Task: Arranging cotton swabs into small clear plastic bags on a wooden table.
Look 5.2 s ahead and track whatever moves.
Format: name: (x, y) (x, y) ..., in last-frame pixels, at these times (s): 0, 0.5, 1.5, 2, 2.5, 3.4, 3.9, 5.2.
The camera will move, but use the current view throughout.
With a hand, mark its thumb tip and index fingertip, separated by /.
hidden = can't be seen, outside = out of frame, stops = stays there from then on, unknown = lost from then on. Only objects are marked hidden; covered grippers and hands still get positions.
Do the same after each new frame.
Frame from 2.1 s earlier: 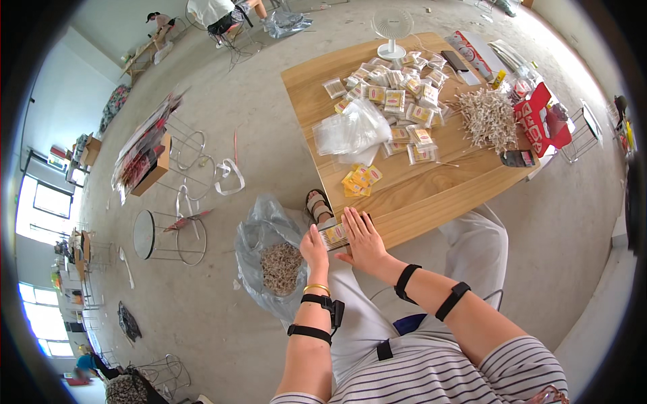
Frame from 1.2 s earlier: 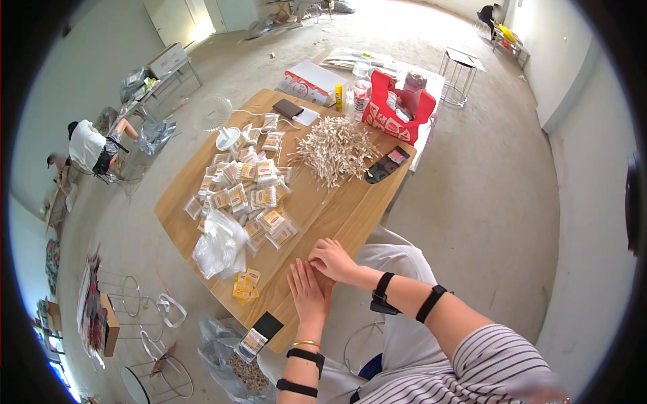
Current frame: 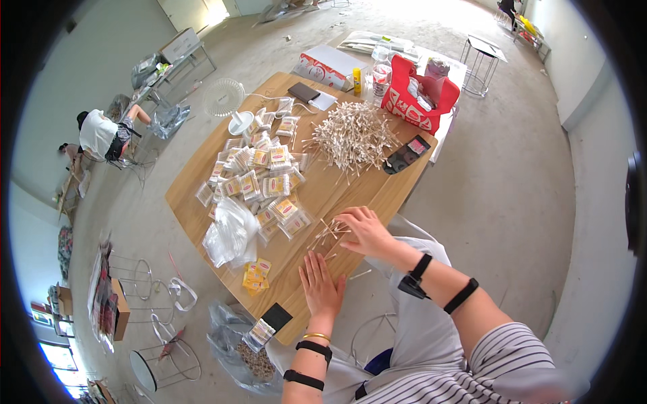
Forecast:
small bunch of cotton swabs: (330, 233) (333, 228) (333, 233) (314, 256) (321, 254) (319, 251) (318, 253) (312, 285)
left hand: (342, 275)/(316, 254) (332, 254)/(312, 228) (319, 255)/(319, 253) (319, 265)/(299, 247) (321, 265)/(303, 247) (320, 262)/(306, 246) (318, 265)/(303, 247) (320, 290)/(291, 277)
right hand: (345, 240)/(338, 221) (348, 231)/(337, 215) (351, 220)/(351, 217) (319, 249)/(316, 246) (320, 238)/(320, 236) (349, 228)/(345, 222) (350, 229)/(347, 223) (336, 316)/(334, 319)

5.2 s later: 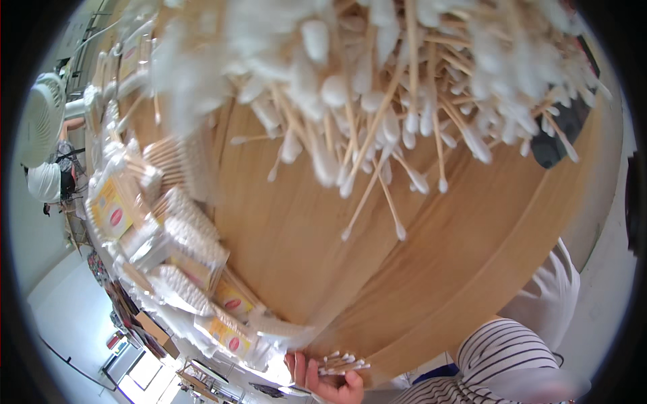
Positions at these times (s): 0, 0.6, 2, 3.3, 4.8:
small bunch of cotton swabs: (342, 364) (336, 321) (333, 324) (352, 334) (342, 320)
left hand: (355, 370)/(306, 357) (345, 328)/(302, 322) (347, 321)/(297, 326) unknown
right hand: (377, 272)/(376, 274) (398, 318)/(399, 316) (344, 315)/(334, 317) (371, 312)/(357, 313) (423, 267)/(412, 270)

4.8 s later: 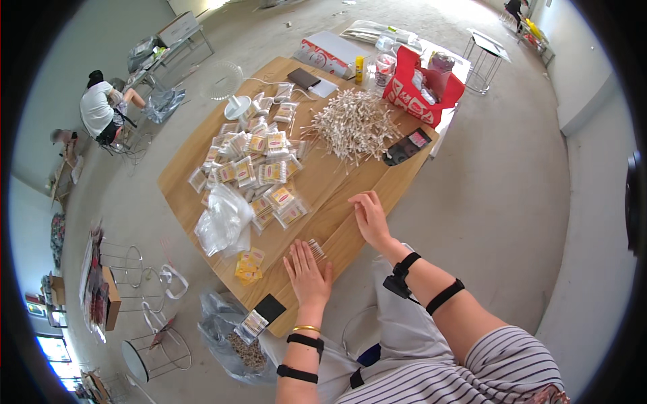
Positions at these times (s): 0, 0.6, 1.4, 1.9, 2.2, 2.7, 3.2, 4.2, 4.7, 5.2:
left hand: (326, 264)/(302, 242) (334, 265)/(303, 243) (338, 267)/(311, 247) (338, 266)/(311, 245) (341, 266)/(313, 245) (341, 266)/(310, 245) (338, 267)/(305, 246) (333, 268)/(306, 248) (335, 267)/(306, 247) (321, 269)/(286, 254)
right hand: (357, 205)/(352, 201) (342, 180)/(343, 167) (321, 230)/(325, 223) (340, 225)/(342, 223) (318, 240)/(317, 239) (321, 233)/(313, 232) (329, 241)/(320, 230) (317, 240)/(316, 237) (340, 209)/(341, 208) (327, 272)/(318, 235)

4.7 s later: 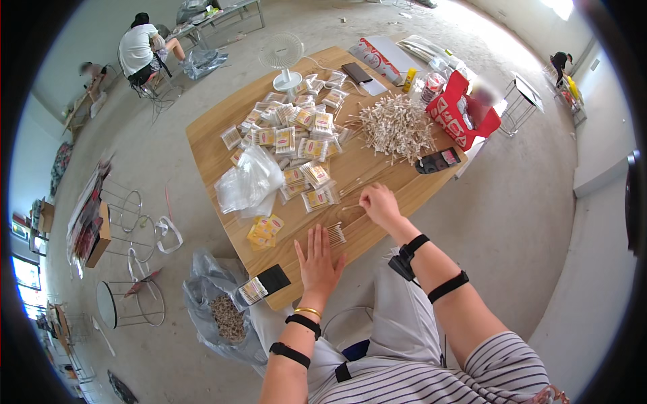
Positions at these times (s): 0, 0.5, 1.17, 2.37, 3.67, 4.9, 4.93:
small bunch of cotton swabs: (335, 234) (326, 239) (323, 239) (323, 241) (279, 275) (263, 283) (265, 280)
left hand: (343, 255)/(322, 229) (331, 253)/(301, 231) (338, 253)/(308, 229) (331, 254)/(305, 231) (228, 289)/(232, 289) (236, 277)/(252, 283) (236, 276)/(251, 283)
right hand: (361, 202)/(362, 201) (336, 257)/(337, 219) (328, 259)/(330, 223) (329, 258)/(331, 222) (290, 282)/(280, 256) (268, 303)/(265, 265) (268, 302)/(265, 265)

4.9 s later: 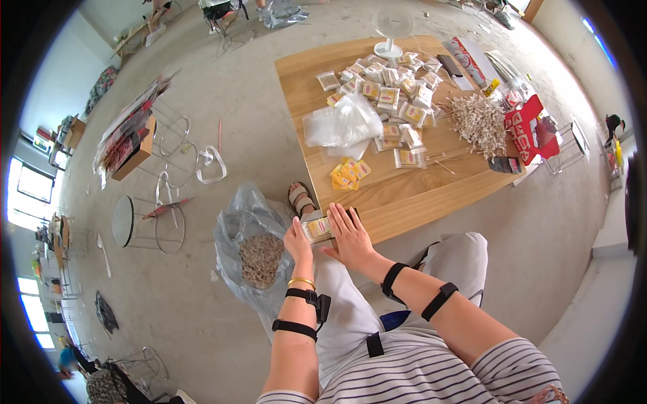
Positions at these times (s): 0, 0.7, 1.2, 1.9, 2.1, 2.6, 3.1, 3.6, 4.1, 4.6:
small bunch of cotton swabs: (438, 161) (427, 160) (432, 171) (416, 201) (418, 201) (416, 201) (419, 193) (429, 188) (426, 190) (421, 191)
left hand: (293, 216)/(303, 229) (313, 219)/(308, 214) (415, 218)/(408, 200) (408, 227)/(402, 195) (408, 228)/(403, 195) (410, 227)/(403, 196) (412, 228)/(407, 196) (422, 220)/(418, 184) (420, 215)/(412, 185) (414, 218)/(408, 190)
right hand: (321, 250)/(330, 210) (433, 173)/(436, 163) (432, 177)/(435, 175) (458, 157)/(461, 150) (454, 155)/(461, 149) (448, 162)/(449, 162) (418, 181)/(417, 178) (434, 177)/(432, 172) (446, 183)/(448, 181) (426, 182)/(426, 181)

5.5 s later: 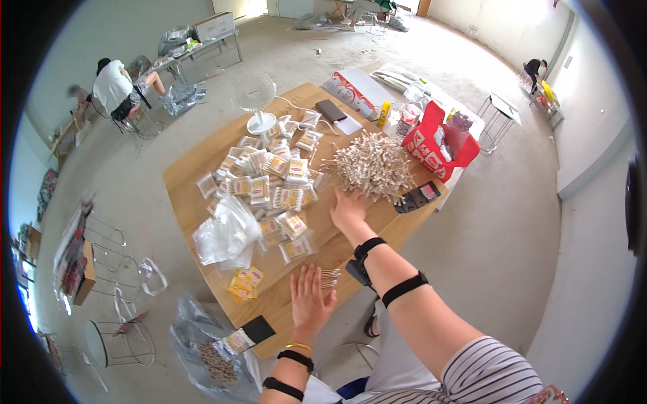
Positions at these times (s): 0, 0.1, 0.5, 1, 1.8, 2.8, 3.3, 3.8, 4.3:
handful of loose cotton swabs: (351, 192) (354, 189) (345, 213) (333, 233) (337, 232) (331, 238) (331, 237) (322, 266) (320, 265)
right hand: (331, 208)/(337, 185) (337, 202)/(344, 182) (341, 237)/(345, 223) (341, 248)/(336, 220) (351, 215)/(351, 216) (330, 225)/(331, 226) (333, 232)/(334, 226) (320, 264)/(319, 260) (323, 254)/(317, 250)

